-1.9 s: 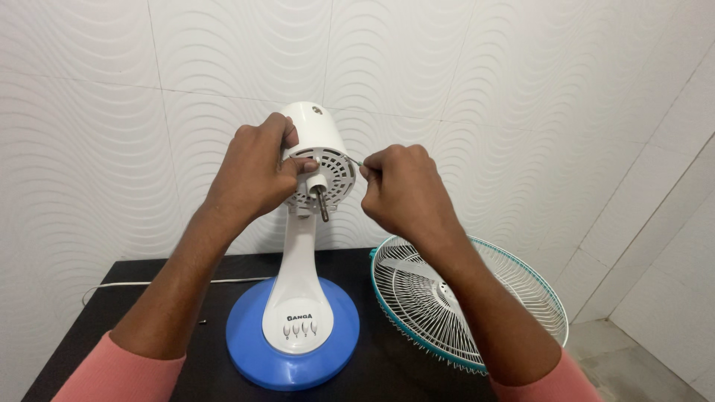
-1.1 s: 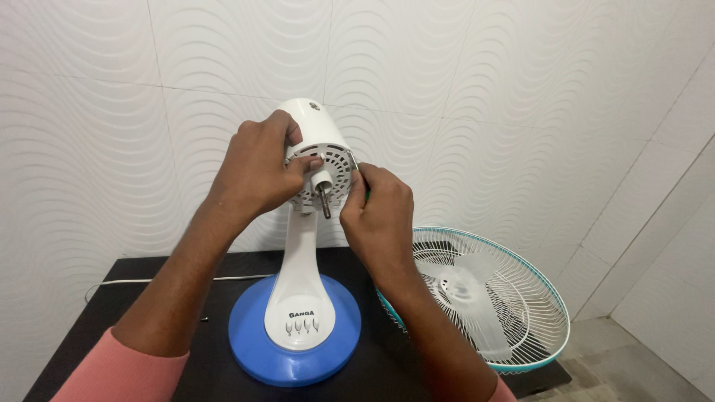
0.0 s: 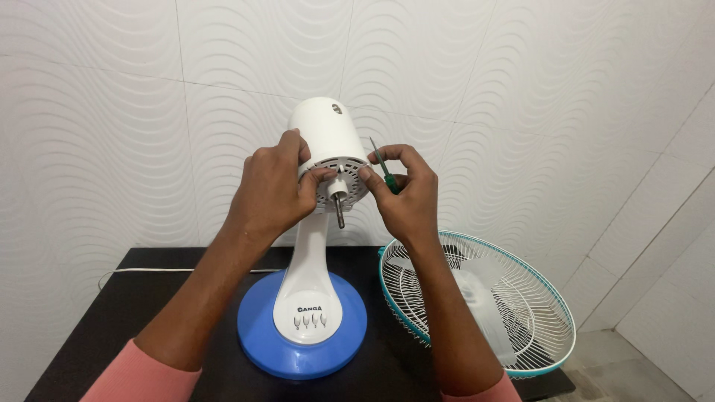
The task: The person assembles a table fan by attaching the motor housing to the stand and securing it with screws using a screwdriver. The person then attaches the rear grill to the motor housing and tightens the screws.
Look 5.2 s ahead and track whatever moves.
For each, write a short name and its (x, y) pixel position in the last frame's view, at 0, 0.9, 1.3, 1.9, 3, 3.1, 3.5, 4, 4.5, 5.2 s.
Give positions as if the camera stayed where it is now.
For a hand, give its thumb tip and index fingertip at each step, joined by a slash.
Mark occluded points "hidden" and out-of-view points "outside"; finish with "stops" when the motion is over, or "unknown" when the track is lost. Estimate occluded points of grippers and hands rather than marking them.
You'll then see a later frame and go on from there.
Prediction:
green-handled screwdriver: (385, 171) (387, 176) (396, 189) (382, 166) (364, 163) (367, 165) (376, 170) (373, 158) (377, 157) (382, 154)
left hand: (329, 171)/(303, 161) (323, 174)/(301, 159) (356, 183)/(323, 124) (351, 137)/(291, 99) (350, 129)/(293, 110) (350, 127)/(291, 111) (351, 129)/(291, 108) (349, 128)/(289, 101) (348, 123)/(289, 106) (351, 131)/(291, 106)
right hand: (362, 170)/(375, 160) (357, 183)/(373, 173) (385, 187)/(382, 173) (386, 169)/(378, 165) (381, 184)/(381, 185) (378, 190)/(380, 185) (381, 178)/(375, 178) (400, 176)/(399, 173) (379, 174)/(378, 170) (379, 157)/(372, 150)

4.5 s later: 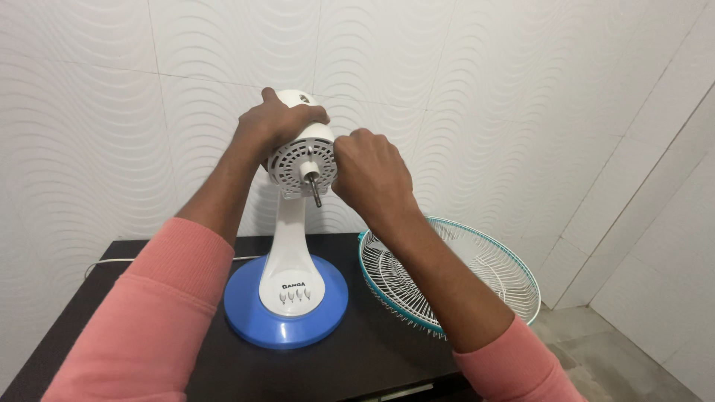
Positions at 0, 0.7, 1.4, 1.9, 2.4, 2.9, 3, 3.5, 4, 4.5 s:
green-handled screwdriver: (349, 149) (354, 147) (338, 150) (339, 151) (360, 160) (350, 185) (351, 186) (352, 186) (373, 179) (371, 181)
left hand: (321, 118)/(263, 105) (324, 127)/(265, 105) (332, 129)/(286, 107) (330, 127)/(290, 105) (330, 125)/(269, 100) (327, 118)/(266, 106) stops
right hand: (353, 166)/(351, 162) (352, 150)/(345, 143) (339, 142)/(351, 157) (340, 144)/(351, 156) (356, 166)/(350, 161) (334, 180)/(338, 186) (335, 180)/(339, 188) (337, 182)/(339, 190) (363, 174)/(362, 163) (360, 175)/(361, 176)

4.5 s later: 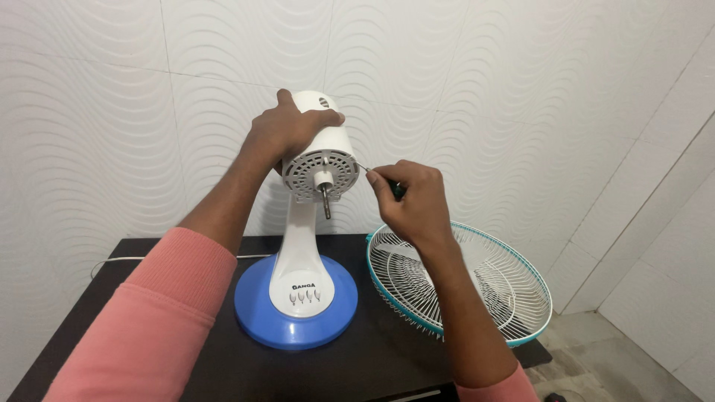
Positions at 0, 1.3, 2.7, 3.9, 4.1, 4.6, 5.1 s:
green-handled screwdriver: (383, 181) (359, 176) (358, 171) (364, 176) (367, 176) (361, 179) (361, 174)
right hand: (372, 175)/(372, 176) (359, 179)/(360, 196) (361, 174)/(356, 191) (356, 176)/(360, 184) stops

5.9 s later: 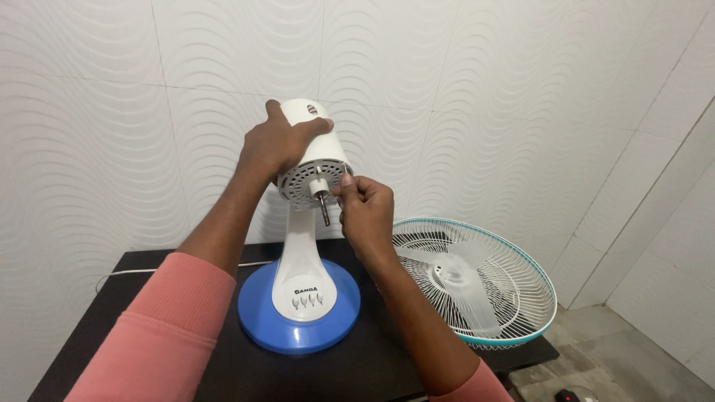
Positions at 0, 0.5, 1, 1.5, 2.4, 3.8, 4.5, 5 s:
green-handled screwdriver: (347, 175) (346, 176) (347, 179) (351, 183) (353, 155) (354, 157) (352, 157) (365, 177)
left hand: (327, 124)/(269, 108) (327, 122)/(269, 107) (330, 124)/(271, 106) (327, 121)/(269, 104) (333, 124)/(281, 104) (339, 119)/(307, 112) (333, 120)/(295, 104) (332, 118)/(299, 108)
right hand: (343, 174)/(333, 195) (345, 176)/(331, 196) (344, 180)/(332, 200) (347, 180)/(338, 194) (352, 146)/(365, 159) (354, 146)/(370, 161) (348, 147)/(355, 160) (331, 201)/(347, 164)

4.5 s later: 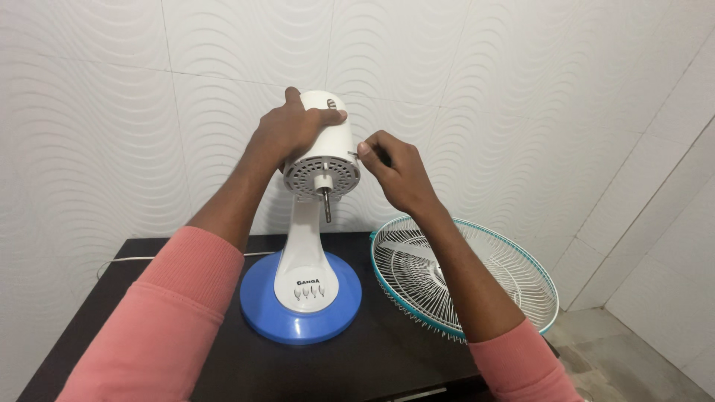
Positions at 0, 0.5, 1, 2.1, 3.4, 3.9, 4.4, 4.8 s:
green-handled screwdriver: (362, 154) (374, 175) (367, 182) (362, 186) (365, 190) (383, 193) (383, 193) (363, 197)
left hand: (344, 116)/(306, 100) (343, 115)/(309, 104) (345, 116)/(301, 109) (342, 119)/(329, 115) (339, 115)/(292, 109) (337, 115)/(293, 108) (356, 128)/(318, 85) (329, 177)/(335, 152)
right hand: (358, 144)/(365, 158) (340, 198)/(357, 161) (342, 174)/(363, 165) (329, 170)/(360, 171) (331, 174)/(360, 180) (344, 186)/(364, 169) (371, 194)/(373, 204) (362, 199)/(349, 198)

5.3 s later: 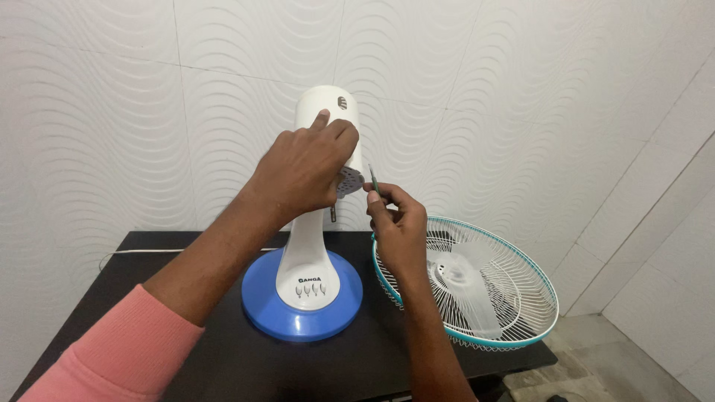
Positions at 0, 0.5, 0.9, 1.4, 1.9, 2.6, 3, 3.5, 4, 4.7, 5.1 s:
green-handled screwdriver: (377, 188) (372, 197) (351, 177) (326, 127) (316, 131) (313, 130) (377, 194) (370, 185) (379, 167) (378, 181) (377, 169)
white table fan body with blue base: (308, 219) (307, 214) (302, 215) (293, 218) (294, 220) (292, 217) (294, 220) (301, 212) (298, 212) (291, 206) (288, 203)
left hand: (331, 171)/(339, 145) (323, 174)/(326, 114) (322, 165)/(295, 132) (320, 162)/(290, 120) (304, 158)/(297, 140) (304, 159)/(290, 147) (315, 157)/(289, 167) (287, 116)/(304, 131) (307, 123)/(277, 135) (340, 175)/(346, 111) (334, 175)/(346, 116)
right hand: (370, 194)/(363, 187) (361, 193)/(364, 173) (344, 175)/(345, 166) (354, 118)/(342, 124) (332, 116)/(324, 128) (325, 124)/(322, 127) (347, 184)/(360, 174) (339, 200)/(363, 181) (365, 195)/(357, 154) (373, 179)/(375, 176) (373, 172)/(375, 169)

